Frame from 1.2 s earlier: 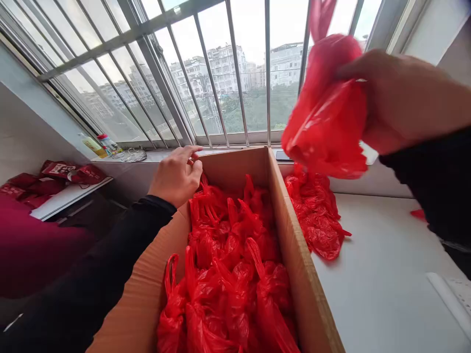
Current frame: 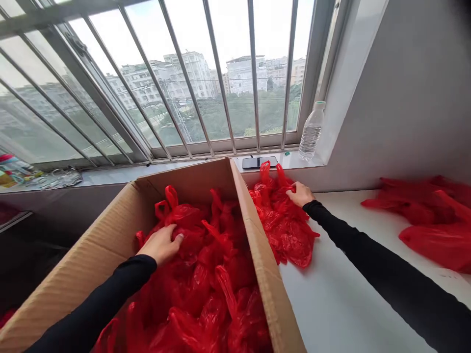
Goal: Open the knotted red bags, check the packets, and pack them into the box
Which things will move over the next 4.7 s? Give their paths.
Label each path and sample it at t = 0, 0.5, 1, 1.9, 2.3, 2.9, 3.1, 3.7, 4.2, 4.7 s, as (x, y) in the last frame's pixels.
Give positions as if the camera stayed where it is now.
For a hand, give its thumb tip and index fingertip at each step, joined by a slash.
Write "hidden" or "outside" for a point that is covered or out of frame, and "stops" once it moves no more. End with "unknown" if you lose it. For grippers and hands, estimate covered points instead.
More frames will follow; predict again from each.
knotted red plastic bag: (184, 224) (181, 236) (180, 233) (180, 226) stops
knotted red plastic bag: (286, 196) (304, 144) (204, 225) stops
knotted red plastic bag: (283, 218) (283, 218) (283, 218) (300, 196) (293, 154) (224, 214) stops
knotted red plastic bag: (297, 244) (297, 244) (297, 244) (297, 244) (297, 244) (297, 244) (297, 244) (313, 220) (135, 278) (168, 305)
left hand: (182, 233)/(178, 228) (186, 229)/(182, 222) (177, 227)/(174, 222) (186, 245)/(181, 250) unknown
right hand: (286, 188)/(290, 185) (317, 112)/(322, 117) (209, 158)/(213, 147) (299, 182)/(303, 181) (300, 133)/(293, 136) (252, 159)/(254, 158) (280, 200)/(285, 201) (312, 203)/(311, 204) (123, 232)/(135, 232) (271, 169)/(271, 168)

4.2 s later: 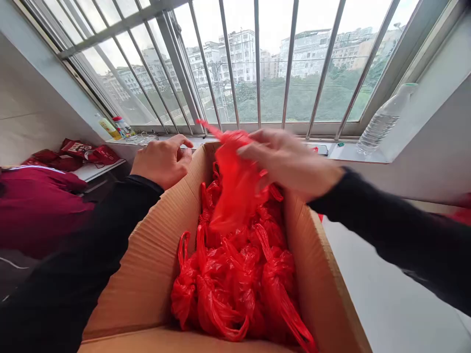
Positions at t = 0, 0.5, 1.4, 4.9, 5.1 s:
knotted red plastic bag: (237, 181) (221, 229) (204, 219) hidden hidden
knotted red plastic bag: hidden hidden hidden (301, 186) (317, 190)
left hand: (189, 151)/(189, 149) (231, 218)/(233, 216) (213, 203)/(213, 194) (241, 216)/(241, 207) (240, 219)/(240, 209)
right hand: (235, 152)/(238, 156) (324, 147)/(323, 147) unknown

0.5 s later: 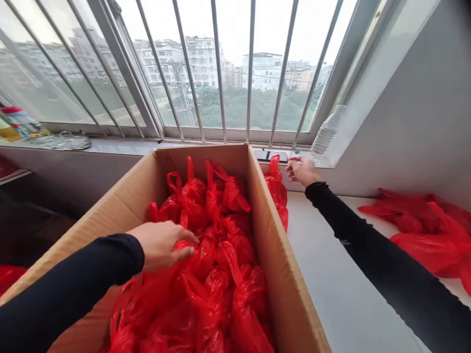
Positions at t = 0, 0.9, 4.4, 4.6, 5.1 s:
knotted red plastic bag: (180, 263) (158, 251) hidden hidden hidden
knotted red plastic bag: hidden hidden (270, 195) (284, 198) (313, 149)
left hand: (193, 247)/(197, 242) (170, 228)/(171, 216) (207, 241)/(207, 228) (205, 244)/(206, 231) unknown

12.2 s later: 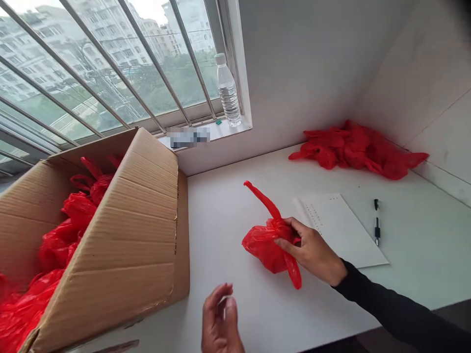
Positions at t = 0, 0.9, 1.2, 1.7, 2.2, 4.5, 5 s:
red plastic bag with packets: (271, 245) (272, 251) (272, 248) (271, 252) (271, 253) (266, 264) (262, 261)
left hand: (222, 303)/(218, 291) (254, 254)/(254, 250) (232, 266)/(220, 255) (247, 269)/(239, 258) (241, 264)/(237, 258) (221, 271)/(242, 296) (220, 272)/(241, 285)
right hand: (278, 238)/(276, 231) (289, 237)/(285, 237) (321, 232)/(323, 215) (280, 265)/(290, 280) (280, 262)/(268, 260) (261, 265)/(261, 255) unknown

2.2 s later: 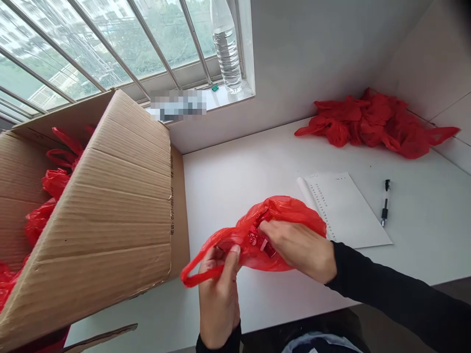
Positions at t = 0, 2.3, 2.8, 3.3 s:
red plastic bag with packets: (271, 233) (265, 244) stops
left hand: (239, 246)/(234, 239) (216, 254)/(240, 280) (215, 255)/(239, 269) (217, 255)/(242, 268)
right hand: (279, 241)/(267, 239) (259, 244)/(259, 234) unknown

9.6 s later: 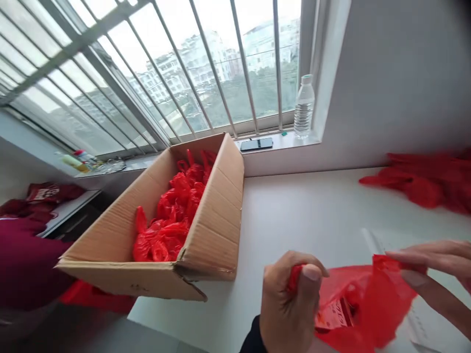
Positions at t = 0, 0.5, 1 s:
red plastic bag with packets: (357, 306) (316, 284) (291, 259)
left hand: (308, 261)/(325, 279) (292, 247)/(310, 258) (320, 272)/(326, 275)

